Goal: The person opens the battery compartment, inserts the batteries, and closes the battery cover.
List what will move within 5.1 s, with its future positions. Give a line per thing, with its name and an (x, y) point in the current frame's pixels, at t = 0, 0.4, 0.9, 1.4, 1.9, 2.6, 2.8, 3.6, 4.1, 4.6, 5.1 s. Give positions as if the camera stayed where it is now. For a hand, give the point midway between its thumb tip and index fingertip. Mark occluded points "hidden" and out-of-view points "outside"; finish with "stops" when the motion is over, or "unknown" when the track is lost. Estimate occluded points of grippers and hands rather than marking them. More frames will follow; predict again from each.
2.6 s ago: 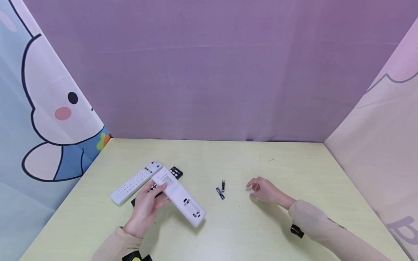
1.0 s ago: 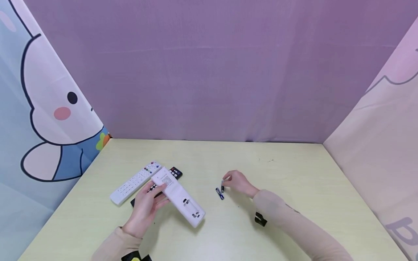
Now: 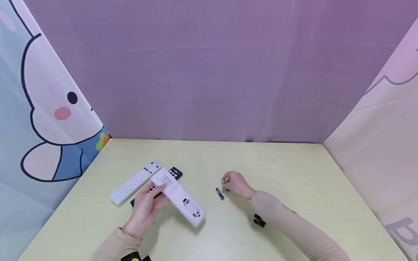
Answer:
white remote with battery compartment: (178, 196) (178, 195) (179, 195) (182, 194) (183, 193) (186, 193) stops
black battery: (225, 186) (224, 184) (221, 181) (216, 183) (212, 189) (205, 198) (203, 200) (202, 203) (202, 204) stops
left hand: (159, 183) (159, 182) (160, 181) (163, 181) (164, 180) (166, 180) stops
right hand: (221, 185) (220, 181) (218, 179) (214, 181) (209, 185) (201, 193) (200, 195) (198, 199) (198, 203) (199, 213) (200, 215)

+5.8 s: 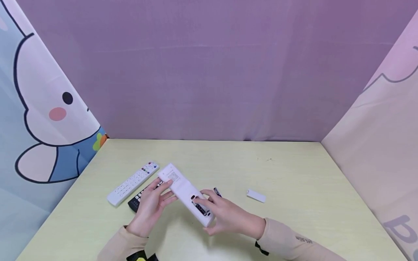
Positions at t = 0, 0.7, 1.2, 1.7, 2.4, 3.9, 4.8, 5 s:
white remote with battery compartment: (187, 194) (185, 192) (184, 193) (180, 193) (175, 194) stops
black battery: (199, 207) (198, 207) (198, 207) (191, 205) (187, 206) stops
left hand: (167, 180) (166, 179) (164, 180) (159, 180) (154, 181) stops
right hand: (198, 216) (197, 216) (197, 216) (201, 204) (209, 189) (214, 190) (214, 193) (214, 193)

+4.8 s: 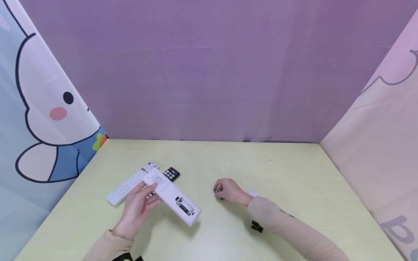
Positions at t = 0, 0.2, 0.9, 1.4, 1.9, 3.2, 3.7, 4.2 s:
white remote with battery compartment: (172, 196) (173, 196) (173, 195) (174, 196) (175, 195) (183, 193) stops
black battery: (184, 207) (184, 207) (185, 207) (186, 207) (188, 206) (195, 205) stops
blue and black battery: (218, 194) (218, 194) (218, 194) (216, 194) (213, 195) (207, 201) stops
left hand: (152, 182) (152, 181) (153, 182) (154, 182) (155, 181) (164, 181) stops
right hand: (214, 194) (213, 193) (214, 191) (212, 191) (209, 193) (200, 203) stops

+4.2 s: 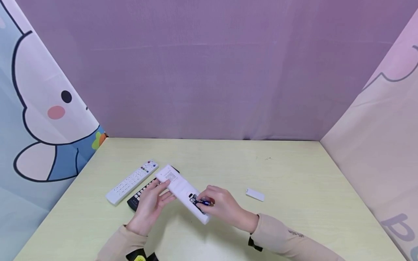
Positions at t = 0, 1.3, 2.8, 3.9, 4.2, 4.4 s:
right hand: (196, 204) (202, 209) (200, 209) (205, 205) (212, 200) (217, 197)

